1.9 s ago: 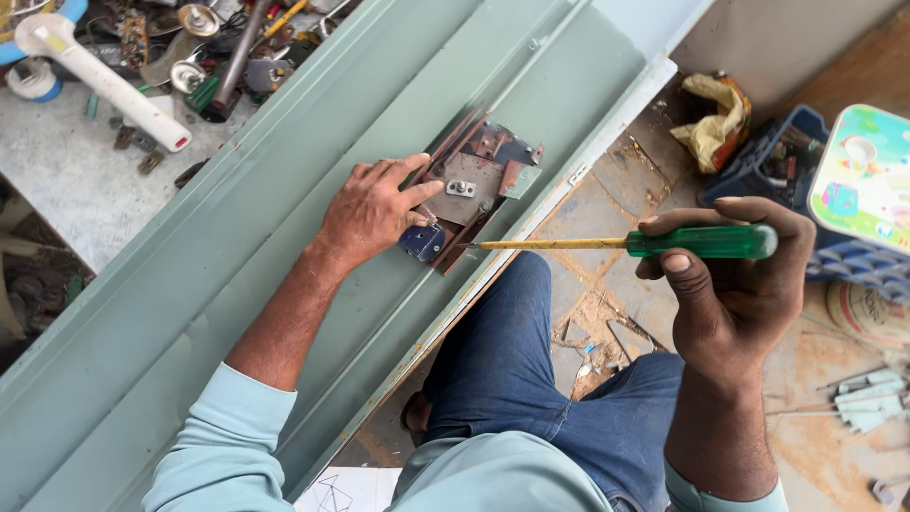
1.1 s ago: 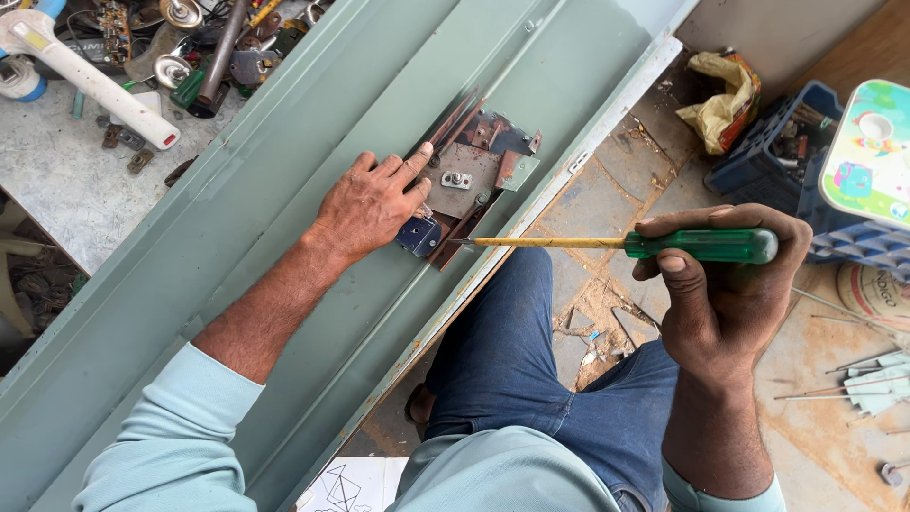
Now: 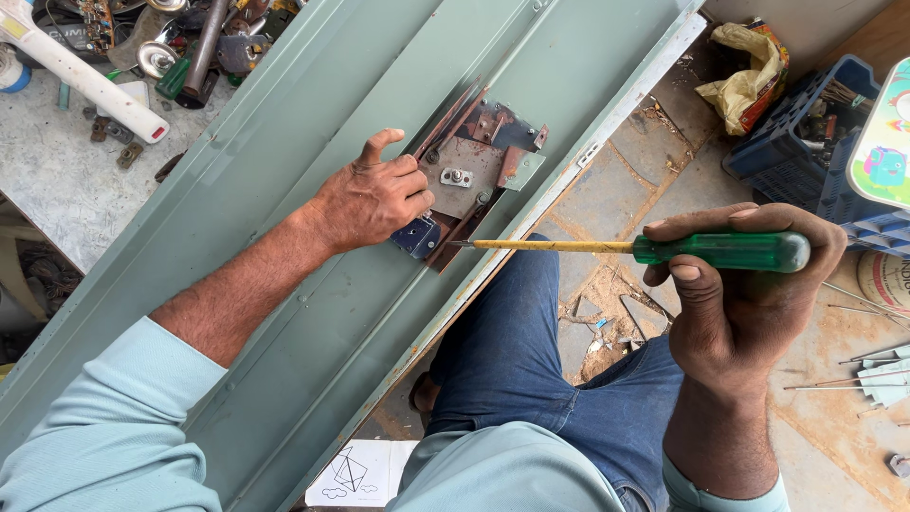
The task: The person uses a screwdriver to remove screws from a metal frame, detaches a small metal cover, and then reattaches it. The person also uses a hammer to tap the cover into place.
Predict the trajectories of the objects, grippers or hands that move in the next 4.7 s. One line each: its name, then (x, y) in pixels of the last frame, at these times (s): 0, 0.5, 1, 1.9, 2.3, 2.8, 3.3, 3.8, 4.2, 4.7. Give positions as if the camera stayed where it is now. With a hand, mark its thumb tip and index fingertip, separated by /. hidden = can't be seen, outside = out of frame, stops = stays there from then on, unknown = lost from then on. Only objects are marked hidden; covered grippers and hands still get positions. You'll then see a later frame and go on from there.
green-handled screwdriver with yellow shaft: (631, 247) (614, 281) (580, 307) (562, 296) (541, 327) (532, 330) (466, 309) (478, 209) (470, 242) (243, 204)
left hand: (415, 190)/(418, 201) (421, 224)/(433, 177) (424, 255)/(396, 163) (414, 253)/(374, 126) (417, 250)/(372, 128) (416, 251)/(373, 126) (414, 249)/(370, 129) (413, 247)/(367, 128) (415, 245)/(371, 125) (405, 237)/(368, 128)
right hand: (680, 252)/(748, 228) (681, 317)/(709, 300) (641, 366)/(642, 337) (627, 362)/(605, 311) (592, 391)/(582, 354) (575, 401)/(584, 361) (484, 370)/(496, 358) (574, 189)/(573, 175) (578, 289)/(561, 257) (201, 229)/(209, 204)

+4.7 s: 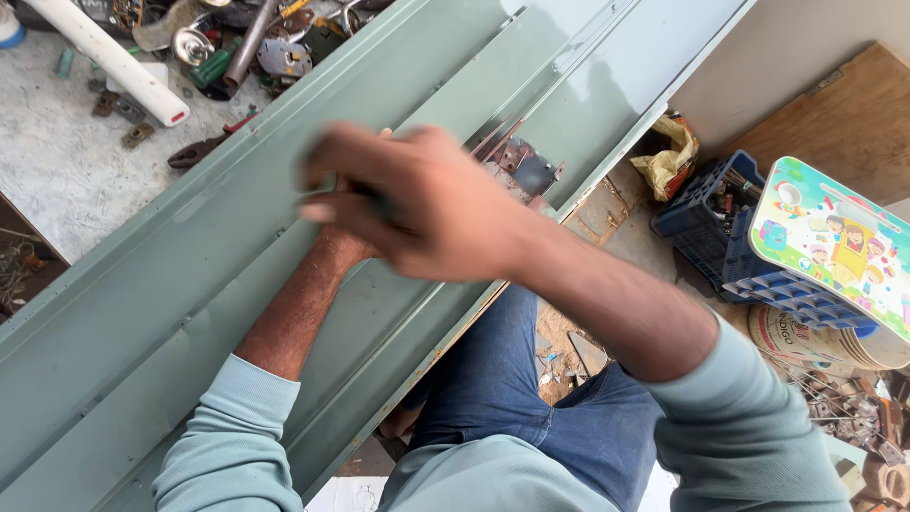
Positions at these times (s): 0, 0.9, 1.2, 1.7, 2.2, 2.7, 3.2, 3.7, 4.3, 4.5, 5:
green-handled screwdriver with yellow shaft: (377, 199) (365, 133) (523, 151) (329, 207) (340, 222) (522, 154) (592, 170) (652, 225) (586, 196) (562, 182) (539, 176)
left hand: (432, 252)/(411, 145) (440, 258)/(416, 153) (437, 262)/(405, 146) (429, 223)/(421, 151) (438, 261)/(416, 156) (442, 274)/(413, 160) (440, 277)/(412, 160) (459, 271)/(450, 164) (484, 260)/(483, 245) (479, 250)/(484, 239) (473, 238)/(485, 232)
right hand: (334, 218)/(343, 194) (320, 92)/(381, 142) (562, 54)/(569, 139) (110, 225)/(175, 231) (145, 284)/(184, 236) (548, 27)/(536, 105) (706, 66)/(649, 124) (707, 174)/(687, 181) (647, 101)/(606, 131) (618, 110)/(563, 120) (545, 134)/(548, 105)

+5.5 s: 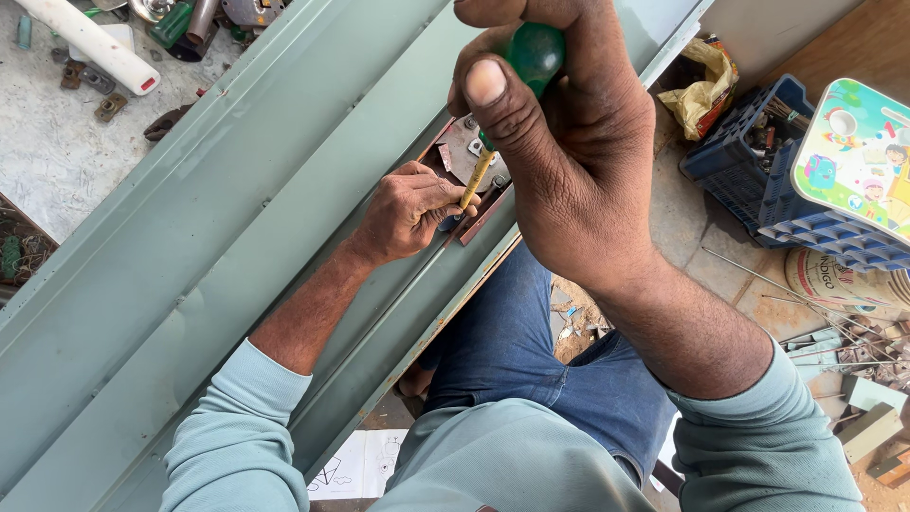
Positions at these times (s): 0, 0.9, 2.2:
green-handled screwdriver with yellow shaft: (493, 139) (464, 141) (468, 148)
left hand: (466, 209)/(474, 200) (463, 220)/(461, 216) (492, 201)/(492, 171)
right hand: (486, 96)/(487, 47) (508, 146)/(437, 130) (491, 167)/(471, 114)

